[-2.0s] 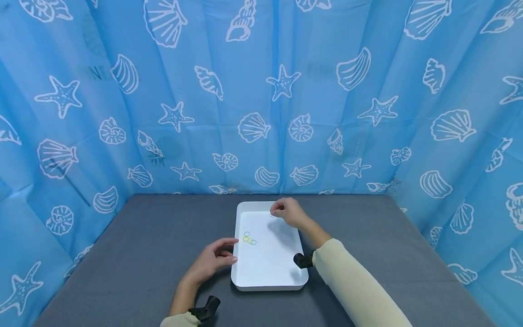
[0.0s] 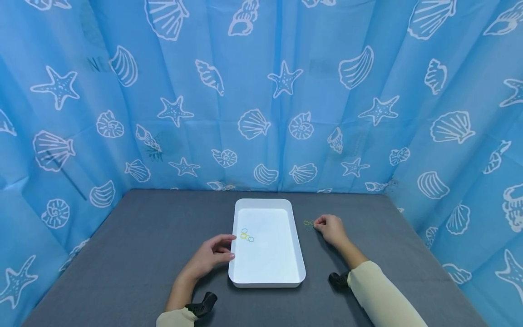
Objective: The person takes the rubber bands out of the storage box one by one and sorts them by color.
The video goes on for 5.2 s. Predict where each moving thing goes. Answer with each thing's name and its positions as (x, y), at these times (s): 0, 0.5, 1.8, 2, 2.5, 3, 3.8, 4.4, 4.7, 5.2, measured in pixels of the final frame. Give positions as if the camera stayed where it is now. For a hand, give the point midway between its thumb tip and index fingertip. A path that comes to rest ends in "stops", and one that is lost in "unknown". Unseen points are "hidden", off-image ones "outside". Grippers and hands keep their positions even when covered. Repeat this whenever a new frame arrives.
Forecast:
right hand: (321, 226) (321, 226) (302, 207) (297, 207) (281, 209) (272, 214) (256, 230) (253, 233) stops

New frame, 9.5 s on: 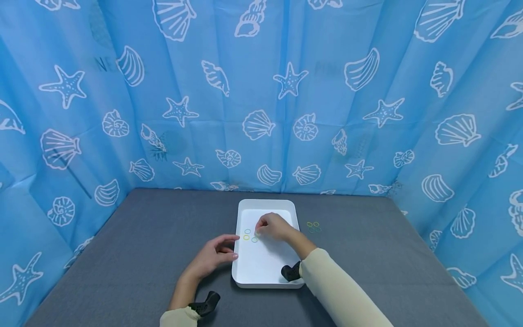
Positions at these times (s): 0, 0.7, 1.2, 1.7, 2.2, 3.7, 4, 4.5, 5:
yellow rubber band: (257, 233) (277, 214) (298, 215) (311, 220) (321, 223) stops
right hand: (263, 231) (282, 211) (304, 212) (318, 217) (327, 222) (326, 213) (317, 209) (300, 208) (282, 217)

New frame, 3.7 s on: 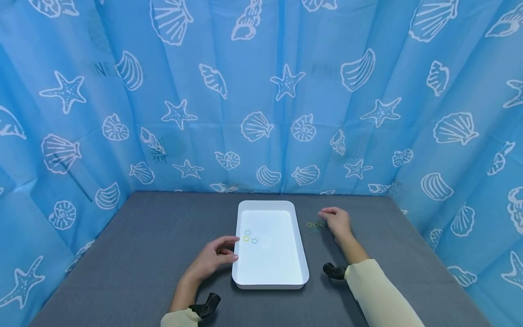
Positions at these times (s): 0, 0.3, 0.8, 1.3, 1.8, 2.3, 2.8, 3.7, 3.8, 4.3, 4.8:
green rubber band: (254, 241) (254, 241) (254, 241) (254, 241) (254, 241) (254, 241) (254, 241) (254, 241) (254, 241) (257, 234) (272, 219)
right hand: (326, 213) (317, 210) (299, 208) (282, 218) (270, 228) (262, 235) (257, 239) (258, 241) (258, 241) (263, 232) (276, 216)

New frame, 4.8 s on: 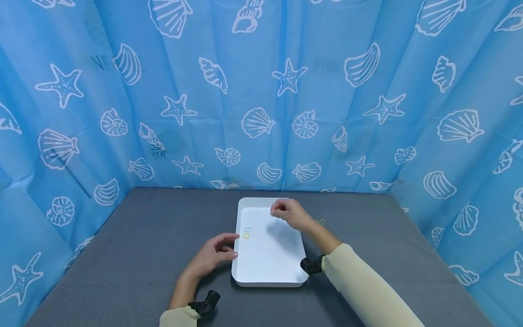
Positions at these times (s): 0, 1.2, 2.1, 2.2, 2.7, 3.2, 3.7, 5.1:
green rubber band: (272, 216) (312, 225) (326, 228) stops
right hand: (276, 213) (319, 224) (332, 228) (332, 228) (332, 227) (332, 227) (331, 220) (286, 212)

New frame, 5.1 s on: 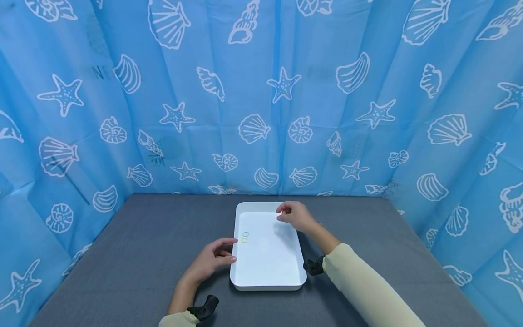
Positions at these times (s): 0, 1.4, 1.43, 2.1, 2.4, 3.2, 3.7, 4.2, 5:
yellow rubber band: (244, 240) (244, 240) (244, 240) (244, 240) (246, 241) (248, 240) (251, 237) (261, 224) (289, 214)
right hand: (283, 216) (250, 237) (250, 237) (249, 241) (251, 241) (252, 239) (255, 234) (266, 221) (294, 212)

